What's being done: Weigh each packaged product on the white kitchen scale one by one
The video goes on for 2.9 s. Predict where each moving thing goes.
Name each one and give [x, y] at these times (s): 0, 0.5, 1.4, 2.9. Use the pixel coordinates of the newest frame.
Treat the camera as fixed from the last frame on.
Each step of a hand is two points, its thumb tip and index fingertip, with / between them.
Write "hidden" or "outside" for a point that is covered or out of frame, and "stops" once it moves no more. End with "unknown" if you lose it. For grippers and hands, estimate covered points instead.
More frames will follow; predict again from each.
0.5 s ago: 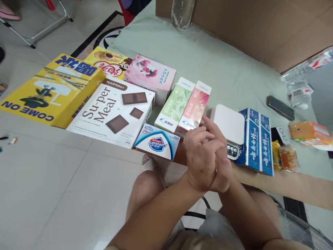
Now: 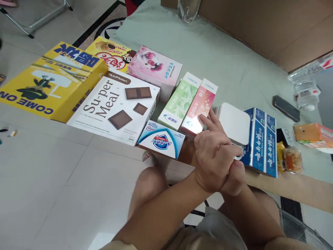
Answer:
blue toothpaste box: [259, 140] [259, 140] [259, 140] [287, 143]
left hand: [236, 161]/[241, 158] [255, 161]/[256, 160] [240, 133]/[228, 122] [301, 172]/[295, 160]

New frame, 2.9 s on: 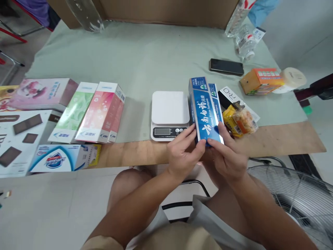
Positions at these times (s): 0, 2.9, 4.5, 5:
blue toothpaste box: [203, 111] [122, 119] stops
blue toothpaste box: [217, 108] [217, 108] [217, 108] [206, 107]
left hand: [204, 139]/[204, 128] [154, 157]/[154, 140] [156, 122]/[148, 109] [185, 133]/[173, 113]
right hand: [210, 147]/[206, 141] [148, 154]/[142, 145] [188, 129]/[192, 109] unknown

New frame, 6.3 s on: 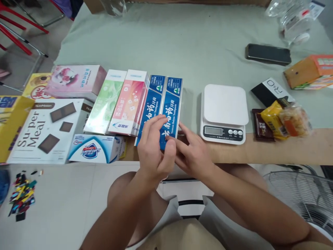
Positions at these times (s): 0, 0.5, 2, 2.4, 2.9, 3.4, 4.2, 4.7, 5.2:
clear-wrapped pastry: [297, 122] [297, 122] [235, 106] [248, 110] [244, 110] [190, 130] stops
yellow snack packet: [274, 119] [274, 119] [274, 119] [274, 119] [274, 119] [274, 119] [282, 116] [295, 109] [246, 101]
left hand: [172, 139]/[171, 121] [211, 152]/[220, 135] [220, 131]/[205, 111] [236, 136]/[222, 112] [227, 136]/[220, 115] [201, 158]/[200, 167] [271, 126]/[278, 113] [278, 114]/[304, 100] [232, 99]/[244, 86]
right hand: [169, 150]/[166, 137] [210, 155]/[208, 141] [231, 120]/[243, 105] [242, 118]/[254, 102] [240, 121]/[253, 105] [186, 146]/[191, 141] [275, 134]/[278, 120] [292, 129]/[304, 116] [263, 123]/[266, 108]

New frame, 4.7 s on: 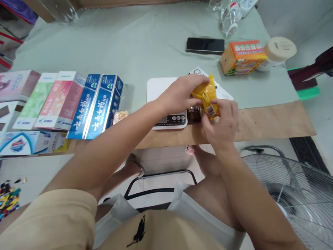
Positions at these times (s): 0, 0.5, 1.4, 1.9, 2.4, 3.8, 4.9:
yellow snack packet: [207, 97] [167, 94] [131, 107] [120, 122] [113, 124] [116, 123] [116, 123]
brown snack packet: [194, 114] [194, 114] [194, 114] [194, 114] [194, 114] [203, 102] [156, 108]
left hand: [195, 102]/[208, 88] [154, 93]/[161, 80] [80, 127]/[80, 128] [69, 131]/[69, 132] [77, 128]/[76, 130] [166, 120]/[152, 96] [99, 124]/[96, 111]
right hand: [205, 114]/[209, 102] [178, 111]/[177, 98] [133, 121]/[131, 108] [120, 133]/[114, 131] [114, 142]/[105, 132] [200, 113]/[203, 105] [157, 123]/[146, 118]

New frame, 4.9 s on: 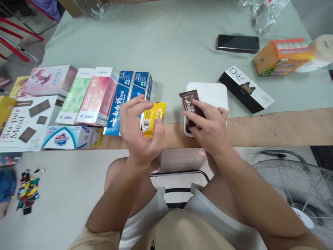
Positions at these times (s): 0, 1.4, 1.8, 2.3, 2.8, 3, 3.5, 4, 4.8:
brown snack packet: [192, 106] [173, 115] stops
black and silver R&O box: [246, 89] [243, 87] [255, 80] [216, 92] [213, 90] [203, 79] [103, 95] [102, 96] [106, 98]
left hand: [156, 120]/[157, 106] [213, 143]/[220, 129] [211, 137]/[216, 123] [207, 132]/[206, 110] [218, 142]/[212, 106] [187, 141]/[188, 106] [92, 113]/[97, 107] [96, 112]/[96, 107] [267, 70]/[276, 46]
right hand: [192, 121]/[181, 116] [245, 106]/[258, 91] [247, 102]/[254, 87] [215, 114]/[223, 96] [206, 121]/[201, 107] [192, 123]/[190, 108] [111, 119]/[114, 117] [112, 131]/[109, 121] [293, 76]/[283, 78]

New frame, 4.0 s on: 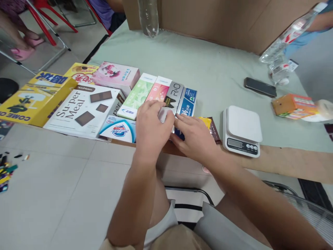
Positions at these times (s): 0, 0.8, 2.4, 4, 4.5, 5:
orange box: [293, 106] [293, 106] [193, 95] [210, 97] [215, 92] [215, 92]
left hand: [167, 112]/[168, 107] [289, 111]/[296, 96] [201, 114]/[183, 90] [205, 91]/[206, 100] [203, 89]/[202, 96] [326, 89]/[305, 92]
right hand: [173, 130]/[168, 121] [314, 120]/[304, 120] unknown

